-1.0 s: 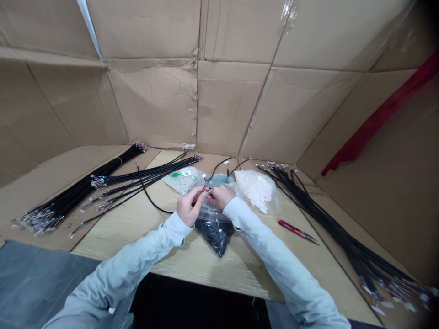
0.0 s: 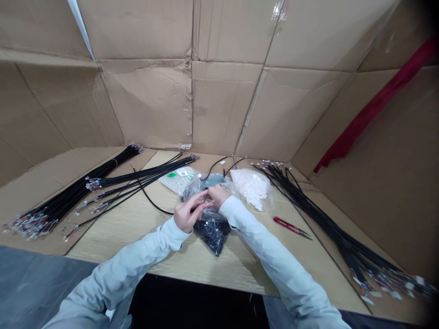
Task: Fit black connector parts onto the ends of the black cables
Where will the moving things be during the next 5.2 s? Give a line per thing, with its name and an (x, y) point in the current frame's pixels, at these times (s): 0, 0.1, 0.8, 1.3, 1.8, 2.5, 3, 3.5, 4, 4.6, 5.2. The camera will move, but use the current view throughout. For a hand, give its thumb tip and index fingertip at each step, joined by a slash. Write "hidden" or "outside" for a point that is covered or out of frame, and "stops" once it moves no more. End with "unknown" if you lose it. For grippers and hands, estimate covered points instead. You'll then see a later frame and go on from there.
black cable with wire ends: (160, 211) (160, 210) (161, 206) (167, 205) (165, 201) (195, 211) stops
small black connector sleeve: (208, 190) (208, 191) (223, 179) (231, 179) (231, 180) (230, 181) (226, 176) (227, 175) (226, 176) (224, 177) (221, 179)
left hand: (203, 206)/(207, 193) (203, 201)/(206, 194) (219, 179)/(221, 183) (225, 184)/(223, 179) (230, 183)/(230, 191) (232, 190)/(230, 194) (231, 183)/(228, 188) (229, 181)/(225, 185) (231, 185)/(228, 189) (229, 187)/(226, 191) (226, 188)/(226, 192)
right hand: (206, 199)/(208, 197) (208, 196)/(208, 195) (220, 184)/(219, 184) (228, 184)/(229, 183) (231, 184)/(227, 185) (232, 184)/(227, 185) (227, 180)/(223, 179) (228, 177)/(226, 174) (228, 176)/(225, 174) (226, 178)/(222, 177) (225, 179)/(219, 178)

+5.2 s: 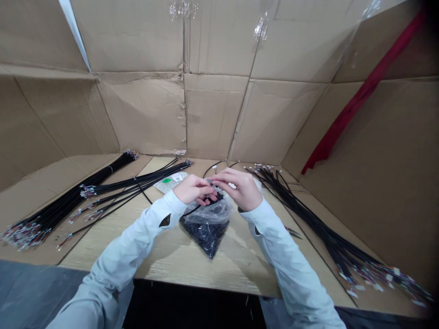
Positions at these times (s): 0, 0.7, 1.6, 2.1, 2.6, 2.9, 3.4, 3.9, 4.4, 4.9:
black cable with wire ends: (187, 213) (188, 212) (155, 204) (154, 205) (155, 206) (158, 206) stops
left hand: (217, 190)/(217, 195) (220, 187)/(216, 185) (216, 196)/(215, 177) (216, 197)/(211, 169) (216, 195)/(211, 170) (220, 192)/(218, 189) stops
right hand: (215, 182)/(209, 181) (215, 177)/(212, 175) (217, 177)/(219, 161) (219, 179)/(211, 173) (208, 177)/(210, 185) (215, 173)/(212, 178) stops

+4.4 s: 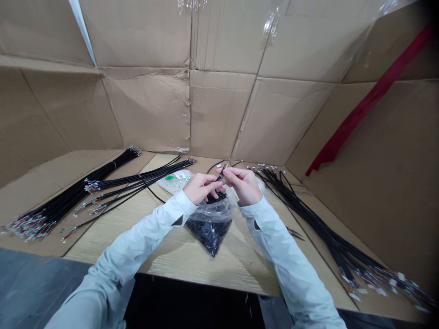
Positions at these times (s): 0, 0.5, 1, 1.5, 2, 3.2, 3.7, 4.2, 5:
black cable with wire ends: (164, 202) (165, 203) (166, 203) (163, 202) (152, 210) (152, 213) (144, 214) (151, 217) (140, 216)
left hand: (225, 183)/(227, 186) (224, 184)/(226, 187) (226, 185)/(227, 188) (226, 183)/(226, 188) (227, 183)/(229, 188) (228, 185)/(223, 192) (228, 185)/(225, 190) (225, 186)/(223, 195) (229, 186)/(226, 191)

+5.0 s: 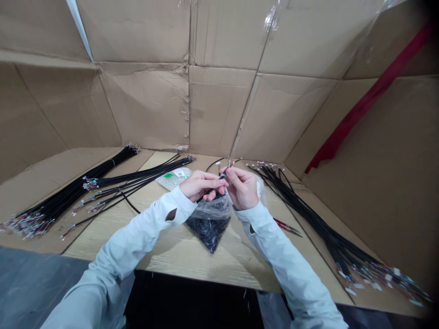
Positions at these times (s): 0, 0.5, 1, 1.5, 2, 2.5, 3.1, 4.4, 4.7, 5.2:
black cable with wire ends: (139, 214) (149, 215) (138, 215) (146, 211) (152, 207) (155, 211) (154, 211) (151, 209) (151, 212) (150, 213)
left hand: (228, 183)/(225, 189) (226, 182)/(224, 190) (229, 182)/(225, 188) (228, 181)/(226, 188) (227, 176)/(222, 190) (223, 179)/(224, 188) (230, 173)/(231, 183) (212, 197)/(222, 197) (215, 199)/(213, 195) (215, 200)/(213, 195)
right hand: (227, 170)/(218, 172) (223, 169)/(219, 175) (226, 170)/(218, 172) (225, 169)/(222, 171) (228, 167)/(226, 174) (226, 169)/(225, 178) (233, 162)/(224, 167) (236, 162)/(228, 164) (233, 164)/(224, 167) (231, 166)/(221, 168)

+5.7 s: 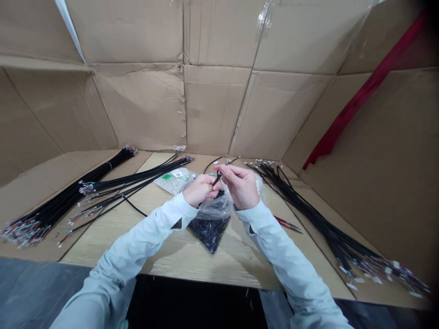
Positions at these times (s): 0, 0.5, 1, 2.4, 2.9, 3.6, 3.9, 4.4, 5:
black cable with wire ends: (145, 216) (144, 216) (144, 215) (148, 216) (155, 217) (153, 217) (155, 214) (155, 216) (152, 218)
small black connector sleeve: (219, 175) (218, 175) (222, 166) (221, 167) (226, 169) (222, 167) (224, 168) (223, 166) (219, 168)
left hand: (214, 194)/(214, 188) (211, 194)/(213, 189) (212, 193)/(210, 187) (211, 191)/(212, 191) (214, 191)/(216, 193) (211, 189)/(211, 190) (209, 185)/(216, 189) stops
right hand: (220, 167)/(214, 167) (221, 166)/(218, 169) (221, 169)/(213, 171) (215, 175)/(220, 179) (219, 174)/(225, 179) (217, 176)/(217, 175) (217, 176)/(217, 180) (222, 171)/(219, 162) (218, 169)/(214, 167)

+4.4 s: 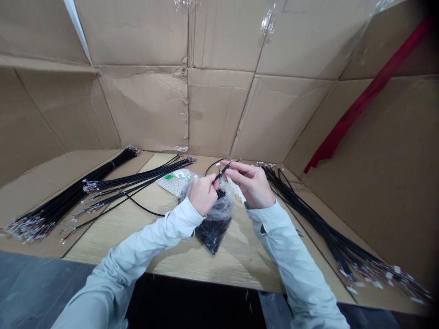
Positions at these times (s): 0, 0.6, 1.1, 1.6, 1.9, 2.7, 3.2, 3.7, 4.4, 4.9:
black cable with wire ends: (158, 215) (156, 217) (157, 216) (151, 217) (152, 218) (149, 217) (147, 217) (143, 214) (146, 214) (147, 214)
small black connector sleeve: (226, 168) (222, 170) (221, 174) (220, 174) (218, 177) (223, 173) (223, 174) (218, 178) (225, 176) (225, 175)
left hand: (211, 187)/(215, 190) (211, 186)/(214, 189) (212, 187)/(216, 190) (213, 186)/(212, 190) (212, 187)/(213, 190) (227, 176)/(228, 187) (227, 175)/(227, 187) (216, 184)/(214, 190) (222, 180)/(226, 188) (223, 180)/(216, 189)
right hand: (225, 173)/(222, 164) (221, 170)/(217, 168) (223, 167)/(221, 170) (225, 169)/(217, 170) (222, 172)/(214, 177) (225, 167)/(221, 169) (226, 170)/(222, 173) (222, 171)/(222, 176) (229, 168)/(226, 169) (229, 169)/(225, 172)

